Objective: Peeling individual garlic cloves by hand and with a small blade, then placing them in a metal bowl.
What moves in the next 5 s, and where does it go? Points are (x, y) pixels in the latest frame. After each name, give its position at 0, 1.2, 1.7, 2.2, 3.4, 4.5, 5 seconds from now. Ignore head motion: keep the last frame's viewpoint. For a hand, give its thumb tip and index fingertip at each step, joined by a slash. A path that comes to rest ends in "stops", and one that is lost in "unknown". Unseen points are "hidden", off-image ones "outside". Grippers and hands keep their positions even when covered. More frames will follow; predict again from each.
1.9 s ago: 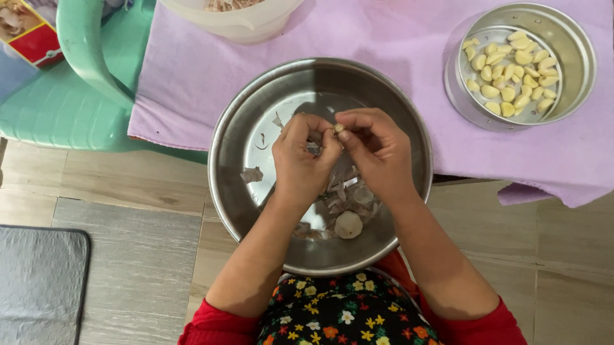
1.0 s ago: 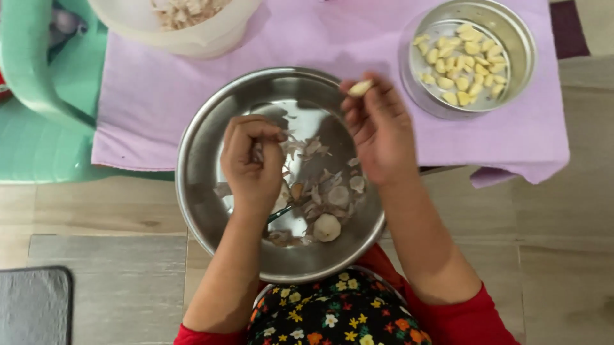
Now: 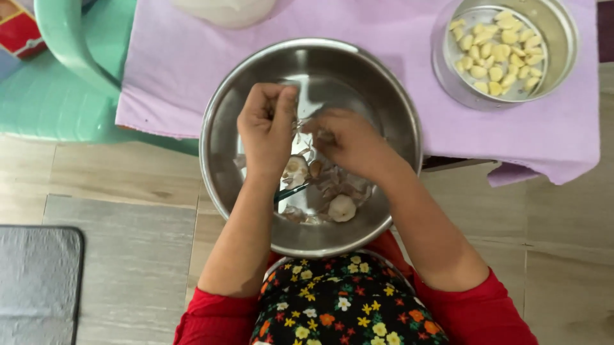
plump garlic clove: (316, 169) (331, 108) (330, 99) (333, 97) (328, 109) (334, 102) (331, 108)
left hand: (287, 90)/(290, 92) (329, 111)/(330, 94) (315, 98)/(319, 95) (317, 103)/(319, 101) (302, 102)/(303, 100) (322, 110)/(327, 107) (318, 109)/(317, 112)
right hand: (311, 144)/(306, 132) (338, 97)/(332, 94) (335, 100)/(333, 82) (331, 104)/(332, 80) (335, 106)/(326, 91) (336, 102)/(333, 87) (333, 109)/(329, 93)

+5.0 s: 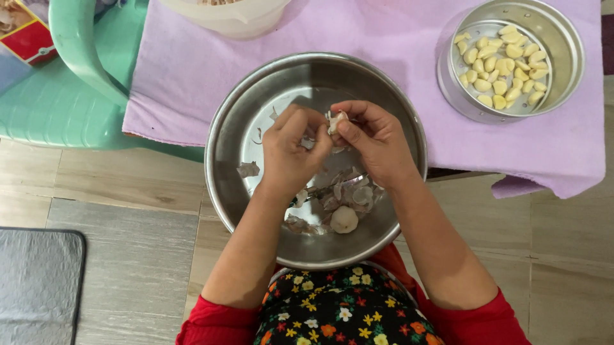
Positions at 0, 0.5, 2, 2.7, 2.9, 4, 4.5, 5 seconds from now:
left hand: (325, 124)/(324, 127) (301, 108)/(301, 113) (329, 118)/(328, 112) (328, 121)/(330, 114) (327, 121)/(330, 115) (320, 127)/(324, 122) (327, 121)/(330, 117) (323, 125)/(326, 123)
right hand: (340, 124)/(335, 108) (354, 122)/(345, 108) (337, 125)/(339, 105) (332, 127)/(336, 107) stops

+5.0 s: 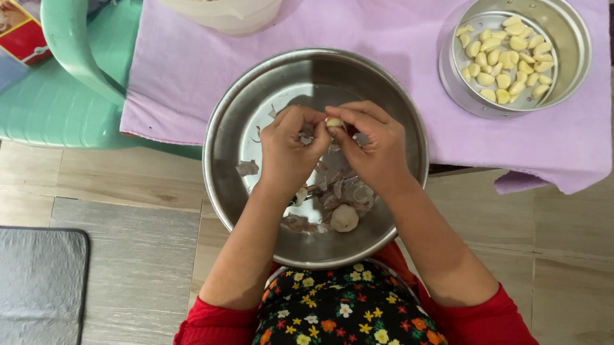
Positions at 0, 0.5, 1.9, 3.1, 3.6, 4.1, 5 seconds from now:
plump garlic clove: (334, 124) (332, 121) (342, 113) (342, 117) (340, 116) (335, 115) (337, 123)
left hand: (320, 122)/(323, 120) (319, 121)/(323, 116) (340, 118)/(332, 102) (327, 120)/(330, 115) (319, 119)/(324, 120) (319, 113)/(326, 121) (321, 119)/(325, 120)
right hand: (329, 124)/(327, 108) (330, 125)/(328, 107) (342, 123)/(348, 102) (338, 125)/(347, 110) (339, 122)/(339, 105) (341, 120)/(338, 103) (334, 130)/(336, 111)

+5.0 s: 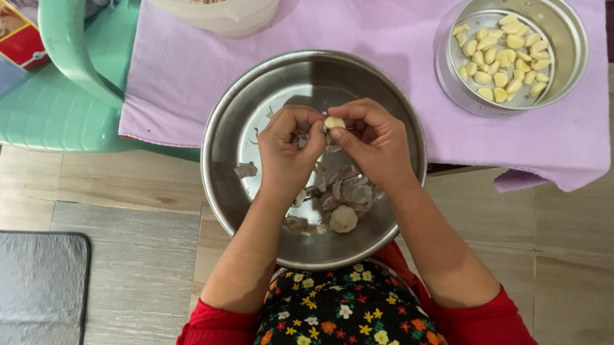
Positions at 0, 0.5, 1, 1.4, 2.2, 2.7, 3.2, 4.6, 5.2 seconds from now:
plump garlic clove: (334, 124) (330, 124) (343, 115) (360, 104) (345, 118) (342, 118) (344, 118) (355, 102) (348, 114)
left hand: (318, 120)/(321, 121) (314, 118)/(317, 121) (319, 123)/(323, 127) (304, 112)/(310, 125) (331, 122)/(336, 115) (324, 120)/(329, 118) (329, 120)/(329, 121) (301, 106)/(311, 102) (337, 120)/(339, 112)
right hand: (331, 130)/(333, 111) (331, 127)/(325, 112) (350, 111)/(343, 102) (370, 98)/(365, 91) (340, 120)/(349, 106) (341, 114)/(344, 105) (342, 118)/(344, 106) (364, 107)/(353, 83) (351, 116)/(351, 103)

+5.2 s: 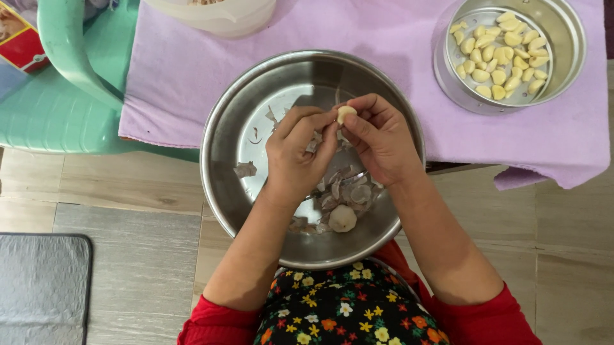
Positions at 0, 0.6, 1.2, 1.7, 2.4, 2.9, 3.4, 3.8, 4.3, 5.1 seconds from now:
plump garlic clove: (345, 114) (340, 122) (342, 113) (359, 94) hidden hidden hidden hidden hidden hidden
partial garlic bulb: (296, 195) (296, 195) (296, 195) (296, 195) (296, 195) (288, 150) (313, 97) (313, 96) (320, 105) (322, 101)
left hand: (334, 121)/(336, 113) (322, 119)/(327, 118) (309, 117)/(318, 120) (300, 102)/(307, 105) (293, 130)/(301, 130) (298, 153)/(294, 131) (312, 87)/(312, 85) (319, 92)/(309, 99) (301, 88)/(309, 98) (297, 84)/(314, 91)
right hand: (349, 117)/(349, 104) (341, 124)/(347, 113) (349, 117)/(343, 94) (367, 100)/(360, 76) (410, 76)/(422, 53) (320, 123)/(309, 104) (330, 83)/(312, 90) (327, 84)/(312, 99) (341, 82)/(325, 103) (338, 76)/(319, 82)

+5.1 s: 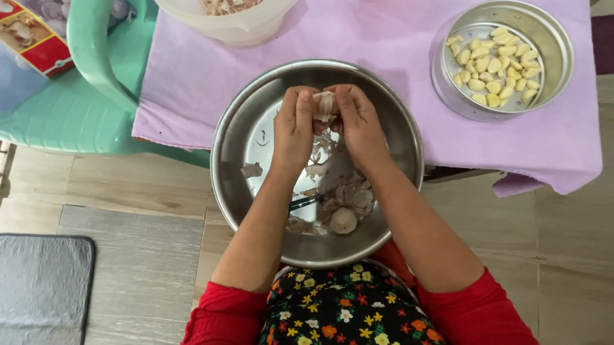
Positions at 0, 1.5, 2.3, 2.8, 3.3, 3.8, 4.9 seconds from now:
left hand: (303, 91)/(318, 98) (320, 113)/(319, 93) (302, 97)/(312, 85) (300, 113)/(306, 94) (308, 119)/(312, 106) (328, 113)/(320, 96) (320, 116)/(317, 100)
right hand: (340, 84)/(323, 89) (325, 108)/(326, 92) (349, 91)/(332, 81) (347, 92)/(338, 82) (350, 92)/(342, 85) (330, 97)/(327, 85) (320, 109)/(323, 87)

